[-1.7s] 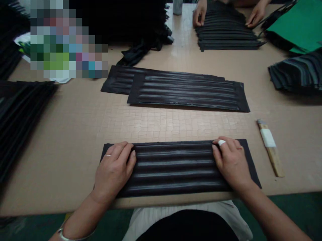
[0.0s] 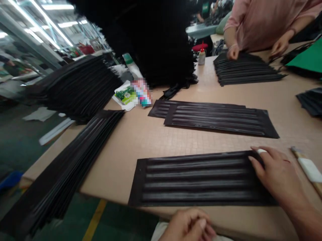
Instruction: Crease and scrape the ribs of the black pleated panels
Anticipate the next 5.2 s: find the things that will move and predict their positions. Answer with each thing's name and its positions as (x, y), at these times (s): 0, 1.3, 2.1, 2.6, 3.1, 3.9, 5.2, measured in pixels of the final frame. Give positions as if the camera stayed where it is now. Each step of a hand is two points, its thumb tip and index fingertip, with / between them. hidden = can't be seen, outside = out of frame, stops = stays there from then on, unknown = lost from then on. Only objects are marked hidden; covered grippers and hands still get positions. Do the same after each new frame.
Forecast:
black ribbed panel: (204, 179) (197, 181) (191, 178) (192, 176) (197, 170) (185, 168) (199, 174)
wooden scraper wrapped in white tape: (310, 169) (310, 169) (310, 169) (310, 169) (315, 174) (170, 141) (242, 160)

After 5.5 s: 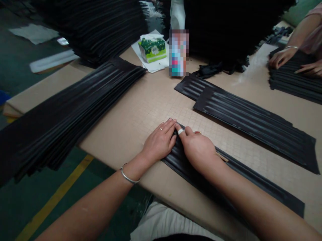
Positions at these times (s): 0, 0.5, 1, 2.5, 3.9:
black ribbed panel: (219, 174) (211, 171) (220, 178) (217, 175) (221, 175)
wooden scraper wrapped in white tape: (204, 143) (284, 195) (313, 208) hidden (238, 181)
right hand: (186, 137)/(177, 126) (263, 185)/(232, 162) (297, 200)/(269, 176) unknown

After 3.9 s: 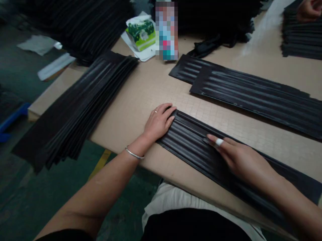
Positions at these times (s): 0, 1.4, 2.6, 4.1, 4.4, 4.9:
black ribbed panel: (221, 155) (223, 154) (226, 156) (225, 156) (227, 159) (219, 151)
wooden scraper wrapped in white tape: (236, 159) (239, 173) (269, 193) (277, 208) (195, 154) (298, 225)
right hand: (220, 150)/(208, 137) (212, 159)/(197, 143) (251, 184)/(235, 164) (258, 195)/(236, 171) (175, 146)/(166, 134) (271, 207)/(231, 175)

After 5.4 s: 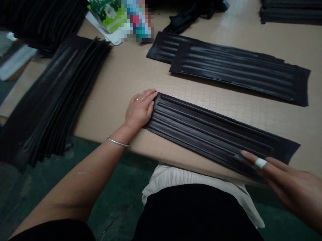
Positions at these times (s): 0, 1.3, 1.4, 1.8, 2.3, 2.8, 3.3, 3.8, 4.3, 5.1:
black ribbed panel: (209, 134) (207, 136) (201, 135) (199, 141) (191, 136) (195, 139) (207, 137) (198, 138) (191, 140) (183, 137)
wooden scraper wrapped in white tape: (274, 177) outside outside (288, 145) (268, 131) (289, 135) (306, 147) (315, 151) (308, 146) (261, 130)
left hand: (153, 104)/(158, 95) (152, 105)/(157, 95) (149, 110)/(155, 98) (160, 129)/(164, 110) (173, 133)/(178, 114) (171, 134)/(177, 115) (216, 123)/(209, 118) unknown

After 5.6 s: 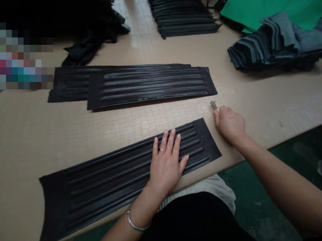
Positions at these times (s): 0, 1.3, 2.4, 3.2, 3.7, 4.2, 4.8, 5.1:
black ribbed panel: (136, 174) (151, 164) (148, 166) (145, 167) (144, 168) (141, 170) (139, 173) (145, 169)
wooden scraper wrapped in white tape: (221, 120) (230, 122) stops
left hand: (187, 154)/(181, 135) (207, 158)/(210, 146) (207, 159)/(211, 146) (208, 158)/(211, 146) (208, 158)/(210, 144) (209, 158)/(208, 144) (207, 157)/(206, 144) (207, 146)/(207, 141)
right hand: (215, 112)/(219, 114) (207, 125)/(202, 118) (204, 120)/(203, 120) (204, 122)/(203, 123) (205, 124)/(203, 126) (207, 131)/(213, 134) (208, 137)/(209, 139) (213, 147)/(212, 143)

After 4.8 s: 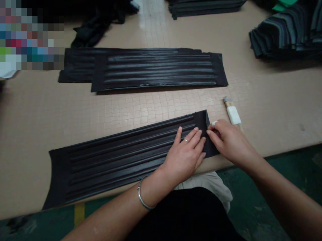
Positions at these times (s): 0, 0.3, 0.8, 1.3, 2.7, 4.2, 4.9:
black ribbed panel: (133, 159) (138, 156) (151, 147) (148, 145) (150, 151) (145, 151) (146, 149)
left hand: (205, 154)/(206, 140) (206, 141)/(208, 136) (208, 137)/(209, 138) (204, 142)/(205, 143) (192, 151)/(197, 151) (182, 138)/(176, 150) (183, 143)/(190, 135)
right hand: (209, 132)/(210, 135) (214, 144)/(212, 140) (210, 147)/(210, 143) (212, 142)/(210, 146) (198, 129)/(201, 142) (193, 132)/(200, 145) (202, 130)/(203, 130)

